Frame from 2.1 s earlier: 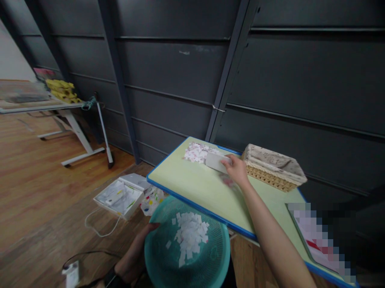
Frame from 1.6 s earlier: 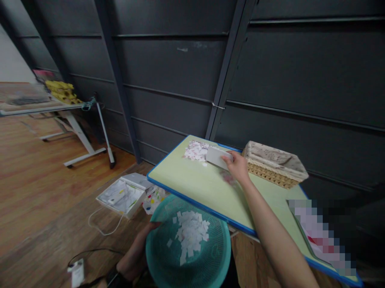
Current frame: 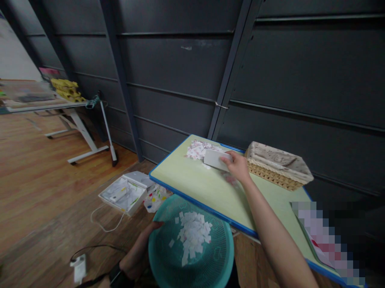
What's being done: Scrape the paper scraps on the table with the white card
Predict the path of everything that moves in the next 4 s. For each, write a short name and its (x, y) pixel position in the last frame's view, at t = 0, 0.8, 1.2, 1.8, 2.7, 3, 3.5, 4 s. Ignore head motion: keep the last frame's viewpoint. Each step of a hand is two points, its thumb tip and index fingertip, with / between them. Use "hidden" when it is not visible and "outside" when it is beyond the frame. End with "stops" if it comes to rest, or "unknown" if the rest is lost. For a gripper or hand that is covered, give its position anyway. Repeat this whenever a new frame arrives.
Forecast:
white card: (216, 160) (223, 164) (221, 167) (223, 171) (220, 179) (220, 187) (219, 176) (212, 180)
small clump of paper scraps: (207, 167) (207, 169) (205, 173) (207, 182) (203, 192) (202, 197) hidden hidden
left hand: (168, 222)/(170, 228) (167, 223)/(170, 229) (164, 221)/(170, 223) (165, 222)/(170, 223) (166, 223)/(171, 228) (169, 224)/(177, 222) (170, 227)/(179, 227) unknown
right hand: (223, 157)/(222, 156) (229, 161)/(228, 161) (226, 164)/(230, 166) (227, 167)/(233, 168) (226, 179)/(235, 176) (226, 186)/(235, 181) (225, 177)/(233, 175) (217, 181)/(228, 178)

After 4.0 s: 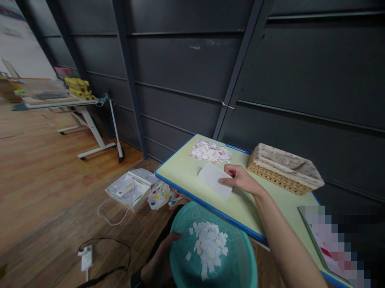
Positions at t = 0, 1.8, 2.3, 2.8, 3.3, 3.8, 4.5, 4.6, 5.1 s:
white card: (216, 180) (215, 167) (210, 157) (216, 156) (215, 158) (218, 159) (219, 161) (217, 163) (213, 173)
teal plastic colander: hidden hidden hidden hidden (222, 268) (222, 270) (198, 244) (193, 239) (186, 232)
small clump of paper scraps: hidden hidden hidden hidden hidden (206, 165) (203, 170) (202, 170) (197, 181)
right hand: (220, 182)/(232, 179) (220, 168)/(230, 170) (217, 159)/(216, 156) (223, 156)/(224, 150) (221, 157)/(220, 151) (225, 156)/(224, 151) (226, 157)/(226, 154) (224, 159)/(225, 157) (218, 171)/(226, 168)

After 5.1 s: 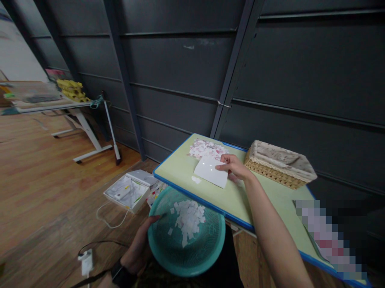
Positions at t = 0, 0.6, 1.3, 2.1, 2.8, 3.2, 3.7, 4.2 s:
white card: (211, 171) (205, 166) (222, 154) (223, 157) (229, 154) (226, 156) (227, 157) (226, 159)
teal plastic colander: (186, 230) (186, 229) (190, 235) (191, 237) stops
left hand: (165, 218)/(170, 215) (163, 218)/(168, 216) (166, 221)/(170, 214) (167, 223)/(174, 222) stops
right hand: (216, 169)/(224, 166) (213, 161)/(215, 161) (231, 151)/(229, 148) (231, 151)/(230, 149) (240, 149)/(238, 147) (234, 151)/(233, 148) stops

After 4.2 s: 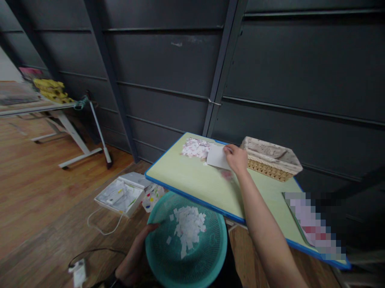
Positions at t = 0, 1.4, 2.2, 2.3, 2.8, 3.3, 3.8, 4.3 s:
white card: (218, 157) (217, 158) (215, 158) (214, 158) (211, 159) (210, 163) (207, 168) (204, 173)
teal plastic colander: (186, 238) (186, 239) (187, 239) (187, 239) (187, 238) (186, 236) (184, 234) (185, 231)
small clump of paper scraps: (205, 163) (202, 166) (199, 167) (198, 167) (197, 168) (195, 172) (192, 179) (188, 188)
left hand: (163, 226)/(169, 225) (162, 225)/(169, 225) (163, 226)/(170, 225) (163, 225)/(170, 226) (163, 225)/(169, 226) (161, 222)/(166, 218) (160, 222)/(166, 218) (162, 218)/(166, 216)
right hand: (227, 148)/(225, 147) (225, 149)/(222, 149) (222, 150)/(219, 149) (222, 149)/(219, 149) (217, 150)/(215, 149) (215, 152)/(213, 152) (211, 157)/(209, 157) (205, 163)/(204, 164)

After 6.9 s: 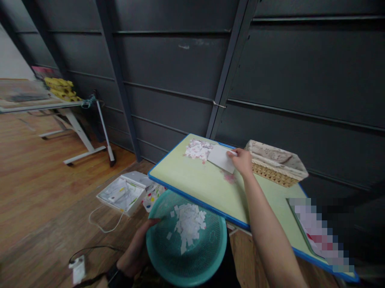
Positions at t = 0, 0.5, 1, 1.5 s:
right hand: (229, 152)/(229, 154) (225, 152)/(224, 152) (224, 153)/(222, 153) (223, 154)/(221, 154)

